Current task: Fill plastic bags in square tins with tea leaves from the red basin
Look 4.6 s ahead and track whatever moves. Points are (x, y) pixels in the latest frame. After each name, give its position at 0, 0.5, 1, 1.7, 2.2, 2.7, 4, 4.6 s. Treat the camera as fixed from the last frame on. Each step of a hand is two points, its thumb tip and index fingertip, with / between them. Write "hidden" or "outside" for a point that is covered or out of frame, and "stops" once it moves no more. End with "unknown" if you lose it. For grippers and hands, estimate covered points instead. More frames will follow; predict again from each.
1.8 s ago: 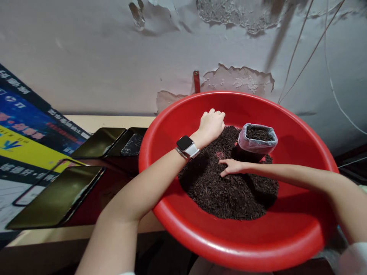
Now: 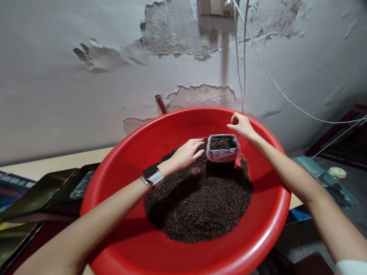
clear plastic bag: (222, 150) (222, 150) (221, 134) (227, 132) (221, 133) (221, 134) (224, 132) (223, 137)
left hand: (204, 151)/(205, 144) (218, 131)/(219, 134) (210, 128)/(209, 130) (220, 125)/(219, 118) unknown
right hand: (227, 125)/(230, 125) (229, 130)/(234, 136) (234, 120)/(237, 115) (239, 112)/(241, 114) (238, 116)/(238, 118) (235, 119)/(237, 119) (242, 120)/(242, 119) (242, 149)/(240, 153)

